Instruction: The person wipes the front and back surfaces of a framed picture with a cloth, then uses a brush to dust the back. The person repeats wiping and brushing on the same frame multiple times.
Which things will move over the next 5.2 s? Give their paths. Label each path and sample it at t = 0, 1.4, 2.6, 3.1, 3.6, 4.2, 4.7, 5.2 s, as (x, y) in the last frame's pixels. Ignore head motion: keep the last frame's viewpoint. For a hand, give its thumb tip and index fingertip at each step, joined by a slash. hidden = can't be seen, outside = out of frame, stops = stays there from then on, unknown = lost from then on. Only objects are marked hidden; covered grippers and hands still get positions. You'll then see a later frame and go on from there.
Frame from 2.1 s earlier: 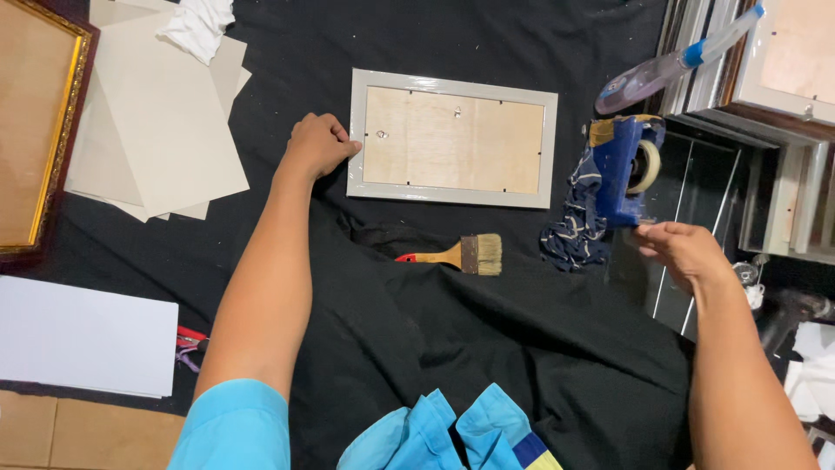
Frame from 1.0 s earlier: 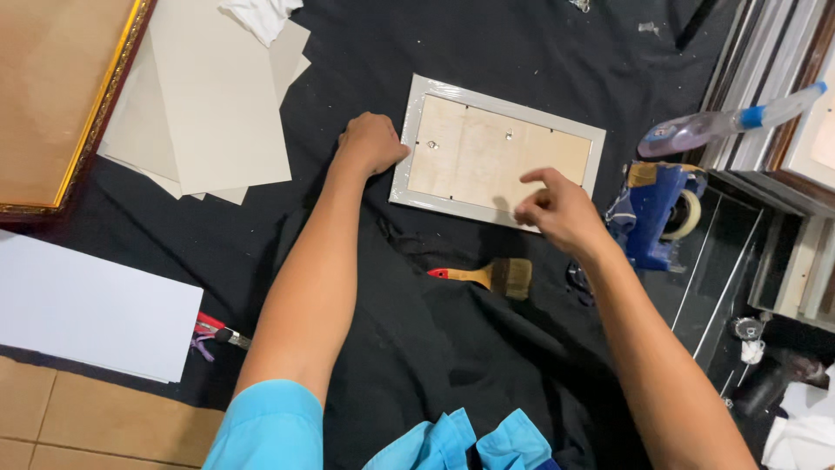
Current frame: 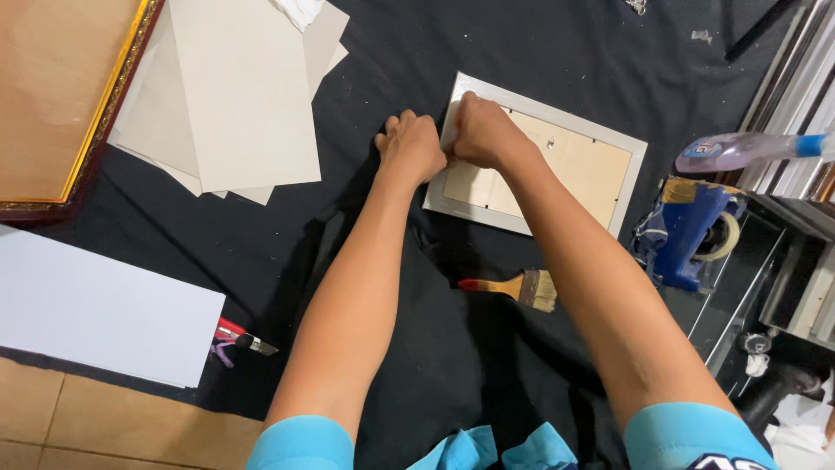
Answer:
left hand: (442, 158)/(425, 136) (490, 157)/(455, 98) (538, 172)/(534, 109) (539, 172)/(538, 110) (543, 183)/(539, 109) (530, 167)/(514, 66) (490, 113)/(503, 67) (501, 125)/(520, 90)
right hand: (461, 153)/(462, 130) (717, 277)/(708, 282) (695, 291)/(685, 293) (689, 295)/(688, 298) (690, 291)/(687, 300) (695, 290)/(692, 300) (693, 295)/(692, 302) (574, 188)/(571, 186)

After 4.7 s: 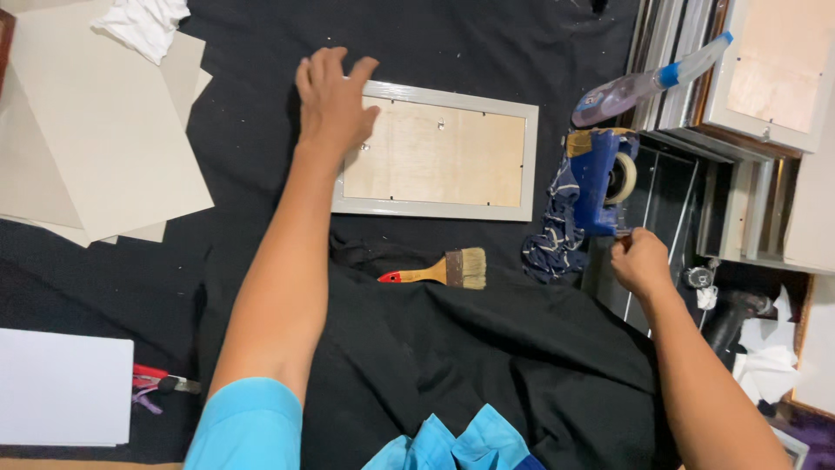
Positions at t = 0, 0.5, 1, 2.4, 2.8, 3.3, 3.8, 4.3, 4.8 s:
left hand: (374, 109)/(372, 62) (390, 118)/(397, 81) (393, 117)/(405, 102) (467, 189)/(467, 126) (480, 186)/(481, 120) (477, 186)/(478, 122) (481, 188)/(479, 120) (481, 189)/(477, 103) (480, 189)/(472, 108)
right hand: (622, 244)/(623, 251) (464, 163)/(463, 162) (417, 99)/(435, 90) (634, 223)/(629, 226) (616, 223)/(613, 223) (618, 244)/(614, 247) (609, 245)/(610, 244) (613, 246)/(613, 249) (606, 250)/(610, 255)

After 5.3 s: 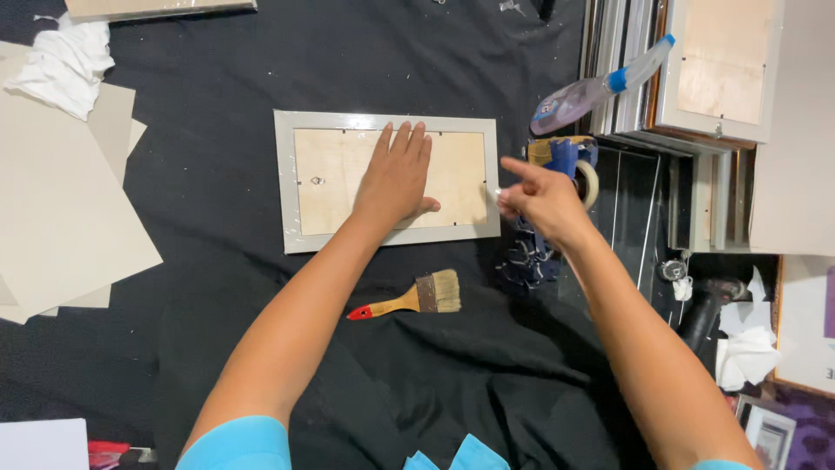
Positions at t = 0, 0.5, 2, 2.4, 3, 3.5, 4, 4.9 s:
paintbrush with red-tipped wooden handle: (414, 298) (414, 298) (414, 298) (417, 298) (343, 226) (336, 190) (387, 177) (528, 162)
navy cloth with white stripes: (527, 258) (527, 258) (521, 234) (502, 246) stops
left hand: (443, 209)/(428, 142) (441, 205)/(431, 140) (290, 216)/(257, 187) (296, 236)/(285, 235) (297, 241)/(287, 227) (279, 216)/(275, 212) (292, 183)/(276, 185) (323, 180)/(275, 179)
right hand: (505, 197)/(507, 163) (454, 125)/(463, 121) (515, 258)/(521, 233) (394, 323)/(386, 304) (347, 222)/(343, 211) (339, 182)/(332, 176) (406, 167)/(397, 172) (531, 170)/(527, 159)

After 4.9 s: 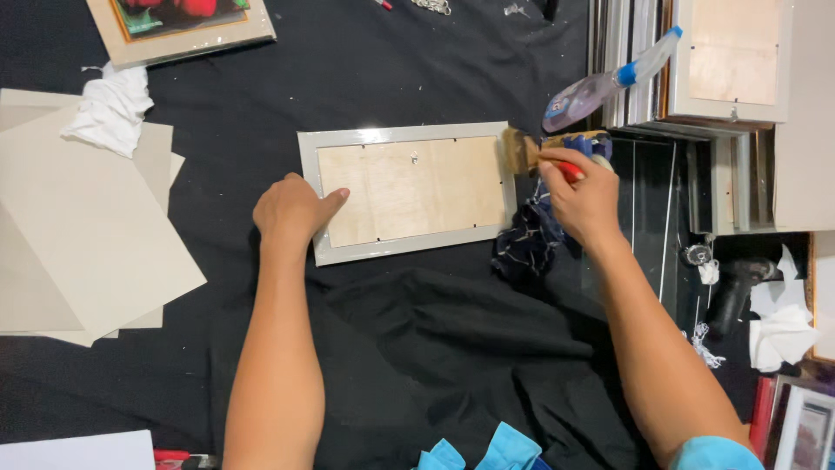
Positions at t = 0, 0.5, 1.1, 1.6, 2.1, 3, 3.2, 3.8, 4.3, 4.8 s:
paintbrush with red-tipped wooden handle: (539, 158) (521, 212) (389, 264) (348, 252) (330, 146) (536, 101) (546, 113) (566, 279) (563, 250) (563, 250)
navy cloth with white stripes: (527, 242) (527, 242) (527, 242) (527, 242) (527, 242) (527, 242) (527, 242) (527, 242) (526, 280) (478, 227)
left hand: (343, 192)/(297, 195) (338, 189)/(293, 197) (322, 181)/(297, 197) (294, 180)/(254, 170) (306, 184)/(284, 178) (324, 181)/(287, 178) (324, 181)/(287, 178) (327, 188)/(288, 183) (325, 193)/(291, 192) (333, 242)/(317, 244)
right hand: (542, 165)/(538, 155) (535, 208)/(525, 203) (399, 272)/(392, 257) (348, 241)/(352, 241) (335, 143)/(330, 142) (553, 95)/(550, 100) (548, 109)/(545, 108) (532, 263)/(531, 266) (542, 238)/(568, 216) (506, 228)/(509, 213)

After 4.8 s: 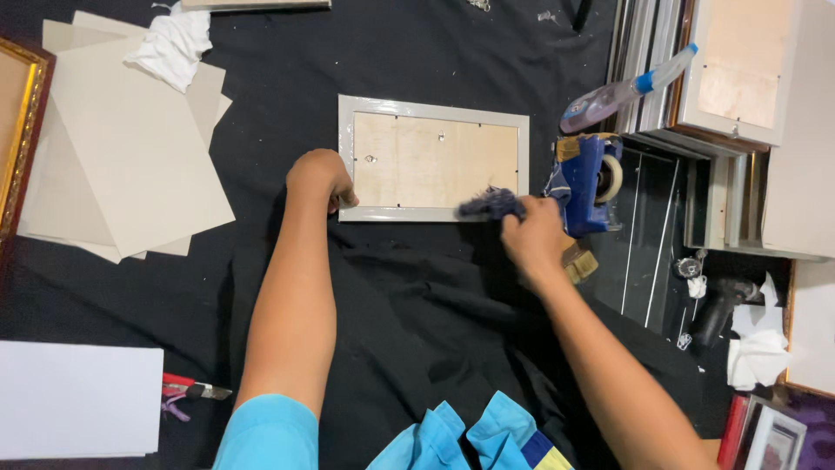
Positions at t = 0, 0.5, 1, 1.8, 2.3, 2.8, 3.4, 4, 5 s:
navy cloth with white stripes: (493, 205) (404, 202) (422, 176) (392, 161) (492, 160) (529, 110) (479, 223) (359, 185) (421, 101)
left hand: (354, 205)/(338, 204) (351, 205)/(331, 207) (351, 162)/(323, 163) (349, 162)/(331, 160) (352, 165)/(331, 164) (350, 164)/(325, 163) (339, 165)/(334, 164) (334, 157)/(330, 165) (351, 164)/(327, 166)
right hand: (515, 217)/(519, 204) (427, 230)/(421, 208) (403, 198)/(409, 180) (391, 176)/(392, 171) (487, 180)/(487, 170) (525, 134)/(523, 127) (470, 233)/(469, 230) (360, 206)/(358, 198) (440, 121)/(431, 102)

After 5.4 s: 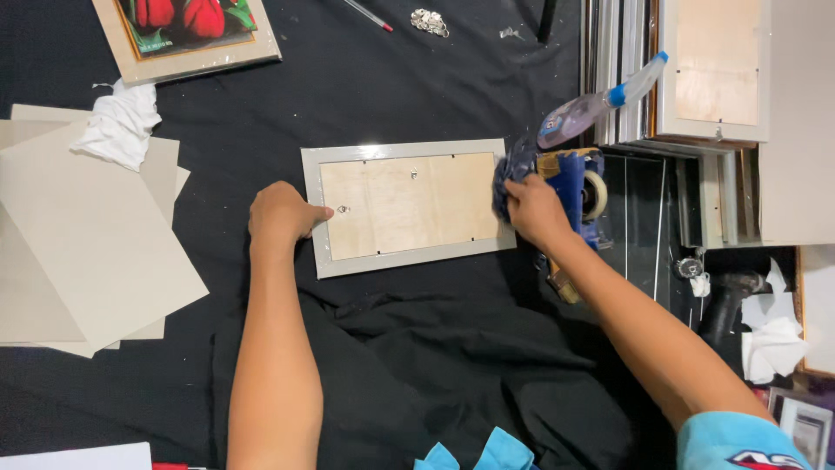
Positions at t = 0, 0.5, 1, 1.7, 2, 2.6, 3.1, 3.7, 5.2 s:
light grey picture frame with wooden backing: (410, 205) (410, 205) (422, 194) (432, 195) (409, 164) (390, 115) (438, 143) (430, 155) (388, 138)
navy cloth with white stripes: (514, 176) (528, 240) (555, 218) (519, 206) (571, 241) (536, 239) stops
left hand: (329, 213)/(305, 225) (336, 208)/(298, 205) (346, 201)/(328, 200) (373, 202)/(356, 180) (327, 185)/(303, 158) (290, 168)/(261, 144) (326, 176)/(310, 147) (326, 177)/(311, 150) (270, 171)/(254, 132)
right hand: (513, 200)/(506, 188) (518, 235)/(521, 210) (534, 211)/(531, 200) (493, 208)/(491, 203) (538, 209)/(546, 209) (454, 243)/(499, 214) (544, 164)/(533, 157) (551, 161)/(539, 138) (572, 127)/(524, 138)

